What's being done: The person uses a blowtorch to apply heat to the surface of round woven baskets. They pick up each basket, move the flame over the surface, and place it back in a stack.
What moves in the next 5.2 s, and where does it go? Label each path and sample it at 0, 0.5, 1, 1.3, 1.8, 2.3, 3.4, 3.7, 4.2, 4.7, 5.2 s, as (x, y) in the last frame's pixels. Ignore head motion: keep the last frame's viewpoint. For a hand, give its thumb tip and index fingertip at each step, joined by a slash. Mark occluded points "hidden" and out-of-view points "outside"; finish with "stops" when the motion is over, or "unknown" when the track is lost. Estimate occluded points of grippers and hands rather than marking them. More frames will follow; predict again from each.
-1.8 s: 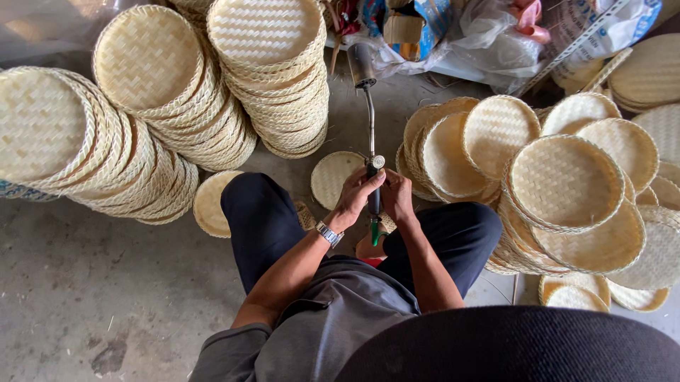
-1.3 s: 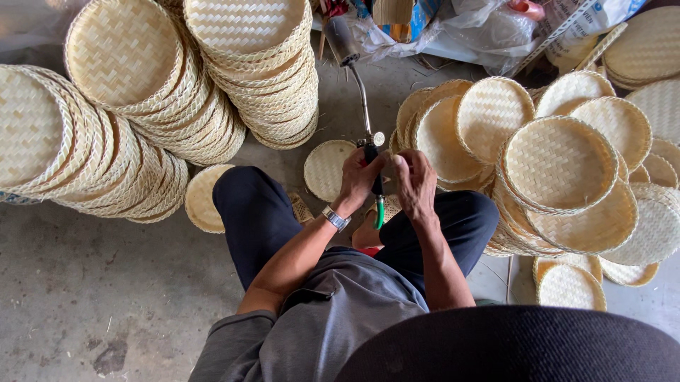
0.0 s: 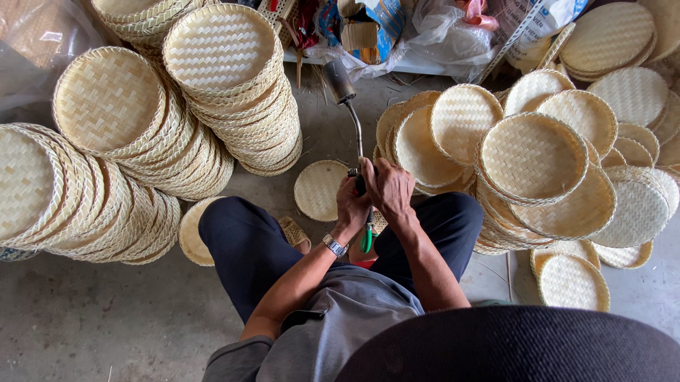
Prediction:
gas blowtorch with green hose: (360, 149) (363, 154) (362, 153) (362, 153) (367, 150) (367, 154) (358, 147) (387, 144) (397, 155) (393, 175) (386, 177)
red lighter: (354, 175) (355, 179) (354, 179) (354, 179) (354, 178) (355, 180) (349, 168) (366, 166) (317, 138) (314, 128) (320, 114)
left hand: (377, 187)/(367, 190) (379, 193)/(367, 194) (380, 194)/(366, 194) (379, 193)/(366, 196) (380, 193)/(369, 192) (381, 195)/(368, 196) (376, 180)/(366, 179) (385, 188)/(379, 177) (326, 145)/(323, 126) (321, 129)/(324, 121) (310, 92)/(328, 122)
right hand: (362, 162)/(379, 178) (367, 164)/(376, 179) (366, 164)/(376, 178) (366, 165)/(376, 179) (368, 164)/(379, 185) (373, 166)/(378, 181) (388, 184)/(371, 183) (398, 180)/(380, 188) (389, 188)/(389, 198) (393, 206)/(388, 212) (389, 210)/(384, 216)

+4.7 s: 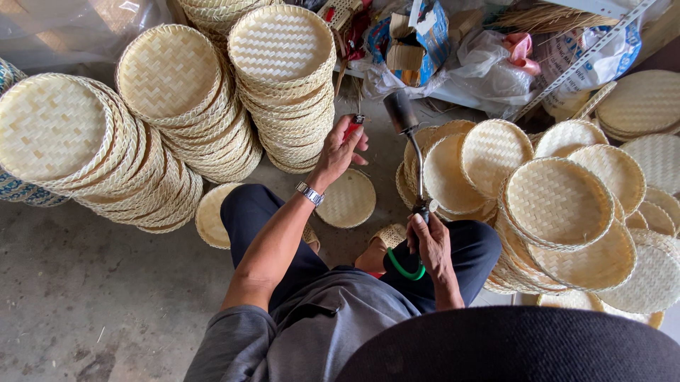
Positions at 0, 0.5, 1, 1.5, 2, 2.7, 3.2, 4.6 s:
red lighter: (353, 128) (361, 116) (365, 113) (365, 111) (367, 113) (366, 114) (369, 113) (371, 110)
left hand: (360, 130)/(363, 124) (356, 93)/(366, 125) (360, 92)/(368, 120) stops

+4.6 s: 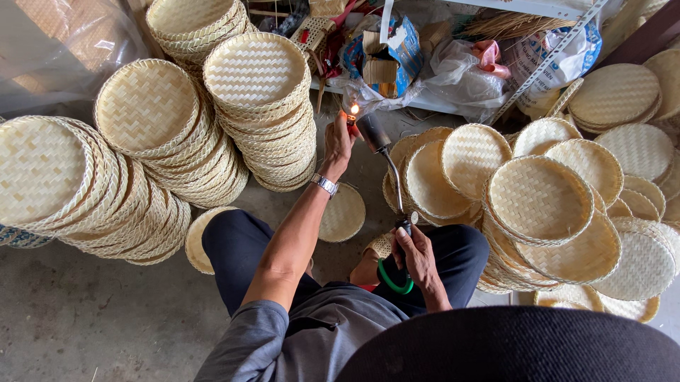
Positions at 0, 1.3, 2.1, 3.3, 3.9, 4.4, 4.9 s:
gas blowtorch with green hose: (399, 195) (402, 187) (400, 185) (428, 166) (432, 183) (434, 171) (427, 172)
red lighter: (352, 126) (354, 202) (404, 211) (408, 199) (431, 218) outside outside
left hand: (342, 111)/(354, 134) (370, 200)/(371, 192) (407, 214)/(414, 192) (413, 200)/(421, 183) (430, 203)/(442, 201) (427, 200)/(430, 188) (421, 201)/(423, 188)
right hand: (401, 230)/(393, 234) (399, 220)/(395, 226) (396, 217)/(391, 218) (416, 210)/(423, 204) (436, 225)/(437, 224) outside outside

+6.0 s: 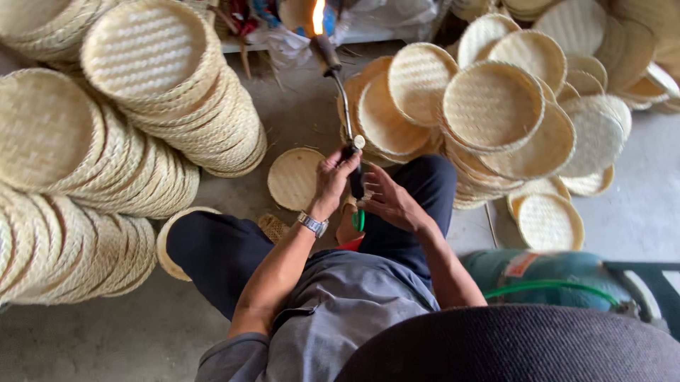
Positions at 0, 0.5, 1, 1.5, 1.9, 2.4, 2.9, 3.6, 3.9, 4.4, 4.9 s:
gas blowtorch with green hose: (348, 125) (347, 135) (348, 137) (356, 134) (353, 125) (352, 127) (355, 139) (357, 149) (350, 133) (359, 125) (360, 83)
round woven bamboo basket: (299, 180) (299, 180) (299, 180) (299, 180) (299, 180) (296, 167) (302, 165) (219, 56) (205, 53) (210, 46) (249, 66)
left hand: (356, 155)/(359, 148) (360, 162)/(350, 137) (363, 161)/(359, 144) (306, 159)/(295, 151) (286, 189)/(270, 198) (289, 190)/(285, 194) (291, 185)/(288, 188) (216, 113)/(218, 119) (197, 109)/(201, 115) (192, 107)/(195, 106) (216, 111)/(222, 110)
right hand: (361, 206)/(370, 166) (345, 173)/(348, 172) (346, 178)/(352, 175) (349, 166)/(353, 170) (347, 155)/(350, 156) (347, 157)/(351, 158) (346, 163)/(348, 166) (366, 175)/(376, 185) (359, 163)/(371, 174) (370, 151)/(379, 162) (368, 113)/(376, 126)

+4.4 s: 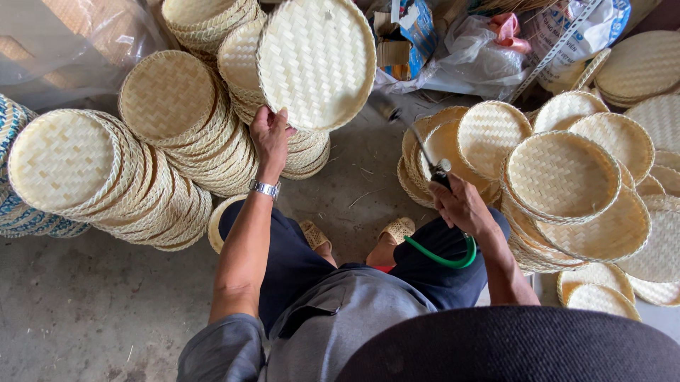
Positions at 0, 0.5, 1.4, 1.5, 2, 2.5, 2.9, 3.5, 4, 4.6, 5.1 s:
gas blowtorch with green hose: (427, 157) (440, 120) (454, 138) (451, 138) (446, 144) (422, 135) (430, 155) (422, 147) (417, 152) (431, 178) (436, 128)
round woven bamboo basket: (317, 62) (342, 85) (333, 89) (330, 88) (338, 105) (354, 120) (351, 111) (342, 110) (316, 134) (314, 114) (347, 120)
left hand: (283, 108)/(285, 107) (301, 116)/(305, 116) (283, 104)/(282, 115) (282, 104)/(281, 114) (293, 118)/(288, 126) (316, 128)/(308, 134) (314, 129)/(311, 139) (302, 130)/(304, 136) (286, 116)/(285, 105) (263, 115)/(270, 119) (313, 158)/(308, 152)
right hand: (432, 183)/(437, 196) (440, 148)/(443, 162) (461, 164)/(460, 177) (460, 167)/(458, 179) (452, 167)/(449, 179) (429, 165)/(434, 180) (433, 176)/(439, 191) (432, 177)/(438, 192) (436, 180)/(444, 196) (444, 196)/(449, 211) (415, 163)/(429, 167)

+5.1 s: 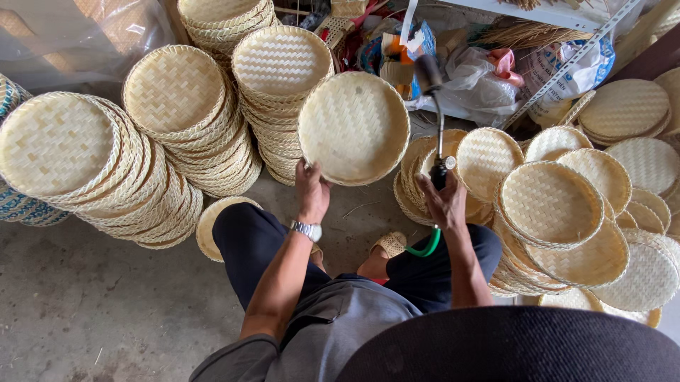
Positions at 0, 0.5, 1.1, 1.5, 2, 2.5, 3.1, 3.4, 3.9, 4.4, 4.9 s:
gas blowtorch with green hose: (440, 143) (455, 133) (426, 137) (397, 171) (391, 175) (406, 197) (426, 159) (430, 146) (434, 153) (426, 149) (452, 174)
round woven bamboo basket: (354, 128) (379, 163) (366, 200) (354, 159) (347, 149) (325, 111) (325, 115) (328, 122) (331, 123) (338, 134) (339, 141)
left hand: (316, 162)/(311, 155) (334, 191)/(325, 174) (342, 154)/(345, 151) (321, 154)/(320, 152) (310, 159)/(306, 153) (288, 145)/(284, 141) (283, 140)/(280, 133) (284, 139)/(282, 134) (290, 137)/(288, 128) (301, 137)/(298, 128) (306, 126)/(307, 112)
right hand: (418, 175)/(430, 181) (426, 170)/(438, 170) (420, 174)/(427, 175) (407, 201)/(416, 203) (401, 201)/(409, 206) (418, 218)/(427, 228) (434, 185)/(442, 202) (439, 176)/(445, 194) (442, 177)/(446, 198) (439, 175)/(443, 194) (461, 195)/(462, 214)

